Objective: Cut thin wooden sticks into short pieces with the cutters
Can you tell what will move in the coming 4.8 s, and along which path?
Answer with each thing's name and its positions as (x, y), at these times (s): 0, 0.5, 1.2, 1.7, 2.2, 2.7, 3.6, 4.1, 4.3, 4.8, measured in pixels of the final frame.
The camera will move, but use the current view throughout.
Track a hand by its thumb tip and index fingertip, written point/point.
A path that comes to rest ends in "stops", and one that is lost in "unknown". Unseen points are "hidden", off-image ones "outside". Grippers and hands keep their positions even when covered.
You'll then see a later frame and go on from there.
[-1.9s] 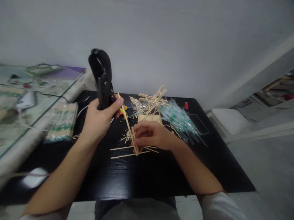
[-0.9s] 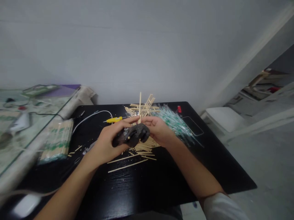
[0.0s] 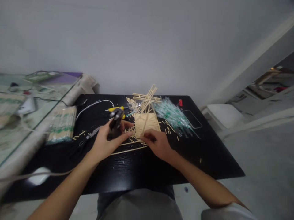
black cutters: (115, 123) (129, 143) (129, 142) (129, 142) (129, 141) (119, 152) (129, 153) (129, 153) (129, 153) (126, 152)
long wooden stick: (146, 122) (140, 147) (139, 150) (139, 150) (139, 149) (135, 146) (134, 146) (134, 146) (134, 146) (128, 121)
left hand: (130, 133)/(123, 131) (141, 152)/(135, 152) (143, 153)/(136, 153) (143, 153)/(137, 153) (142, 153)/(137, 152) (114, 157)/(115, 151) (120, 158)/(122, 150) (116, 158)/(120, 154) (114, 159)/(119, 154) (116, 155)/(119, 149)
right hand: (140, 138)/(142, 138) (140, 154)/(138, 153) (139, 155)/(140, 150) (139, 154)/(138, 148) (139, 154)/(138, 147) (138, 155)/(138, 147) (142, 154)/(138, 146) (141, 154)/(137, 145) (141, 154)/(137, 145) (141, 154)/(141, 151)

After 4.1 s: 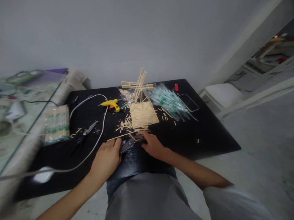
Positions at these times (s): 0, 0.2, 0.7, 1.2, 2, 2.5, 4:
black cutters: (128, 144) (128, 144) (125, 142) (125, 130) (131, 127) (131, 130) (128, 134)
long wooden stick: (131, 136) (132, 136) (123, 113) (123, 113) (123, 113) (123, 113) (140, 136)
left hand: (116, 150)/(119, 146) (114, 150)/(118, 146) (116, 147)/(118, 141) (127, 133)/(123, 137) (130, 130)/(126, 132) (130, 132)/(126, 133) (131, 136)/(124, 140)
right hand: (140, 143)/(135, 135) (140, 142)/(135, 135) (140, 143)/(139, 140) (148, 138)/(148, 137) (137, 127)/(136, 127) (137, 130)/(138, 131) (137, 137)/(133, 128)

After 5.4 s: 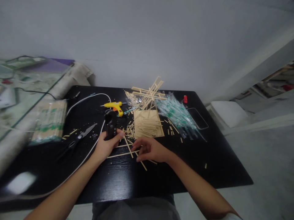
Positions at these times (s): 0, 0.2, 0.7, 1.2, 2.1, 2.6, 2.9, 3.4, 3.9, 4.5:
black cutters: (111, 124) (117, 127) (128, 141) (133, 154) (131, 150) (132, 148) (131, 148) (121, 151) (126, 152) (125, 152)
long wooden stick: (128, 146) (132, 149) (135, 154) hidden hidden hidden hidden hidden hidden hidden
short wooden stick: (142, 162) (139, 156) (136, 156) hidden hidden hidden hidden hidden hidden hidden
left hand: (125, 132)/(122, 134) (129, 136)/(126, 138) (134, 145)/(134, 147) (130, 156)/(133, 153) (132, 154)/(133, 148) (135, 155)/(134, 149) (135, 155)/(134, 150) (111, 157)/(114, 148) (115, 158)/(117, 149) (113, 158)/(115, 150)
right hand: (138, 163)/(134, 147) (136, 155)/(135, 147) (133, 157)/(135, 152) (133, 154)/(137, 157) (133, 154)/(134, 154) (133, 154)/(133, 153) (133, 154)/(132, 154) (133, 155)/(133, 152) (136, 153)/(134, 144) (137, 154)/(134, 146)

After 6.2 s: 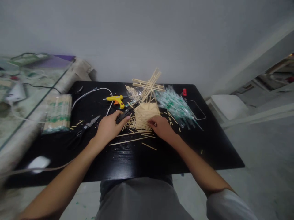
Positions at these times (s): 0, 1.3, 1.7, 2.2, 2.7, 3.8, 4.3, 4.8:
black cutters: (124, 115) (136, 123) (135, 121) (133, 117) (135, 119) (135, 120) (138, 125) (137, 124)
left hand: (128, 117)/(123, 118) (132, 125)/(127, 129) (130, 124)/(123, 129) (128, 121)/(124, 129) (129, 122)/(126, 128) (130, 123)/(126, 126) (131, 130)/(130, 128) (130, 129)/(131, 128)
right hand: (148, 124)/(147, 124) (142, 126)/(141, 126) (141, 126)/(141, 128) (142, 125)/(141, 126) (143, 125)/(142, 123) (147, 124)/(146, 124) (153, 139)/(152, 139) (146, 138)/(145, 139)

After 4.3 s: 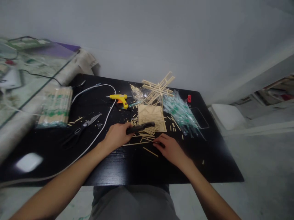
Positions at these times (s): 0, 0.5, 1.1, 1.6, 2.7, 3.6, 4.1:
black cutters: (140, 127) (140, 126) (132, 117) (126, 118) (130, 117) stops
long wooden stick: (132, 144) (132, 144) (164, 129) hidden hidden hidden hidden
left hand: (132, 132)/(131, 130) (132, 131)/(132, 130) (128, 123)/(123, 128) (130, 122)/(128, 128) (130, 122)/(129, 120) stops
right hand: (155, 144)/(153, 143) (148, 142)/(146, 143) (163, 133)/(161, 135) (131, 129)/(129, 129) (139, 115)/(138, 118) (138, 116)/(139, 122) (138, 116)/(140, 124)

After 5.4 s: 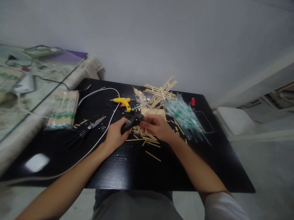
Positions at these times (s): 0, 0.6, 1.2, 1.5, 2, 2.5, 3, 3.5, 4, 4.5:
black cutters: (133, 122) (133, 122) (133, 123) (133, 122) (135, 121) (136, 124) (123, 113) (118, 107) (129, 114) (143, 142)
short wooden stick: (153, 156) (153, 156) (153, 156) (153, 156) (153, 156) (153, 156) (153, 156) (153, 156) (143, 153) hidden
long wooden stick: hidden hidden hidden hidden (155, 130) (169, 133) (140, 115) (136, 143) (139, 144) hidden
left hand: (129, 127)/(129, 127) (130, 127)/(128, 130) (130, 128)/(132, 128) (131, 128)/(130, 130) (139, 131)/(133, 139) (138, 128)/(140, 141) (129, 120)/(134, 126) (133, 120)/(129, 123) (138, 125)/(134, 129) (132, 140)/(142, 136)
right hand: (139, 122)/(142, 128) (140, 121)/(141, 127) (141, 121)/(139, 129) (140, 120)/(139, 127) (144, 117)/(141, 124) (155, 110)/(149, 103) (163, 108)/(166, 110) (151, 158)/(150, 151) (144, 150)/(141, 153) (138, 149)/(138, 149)

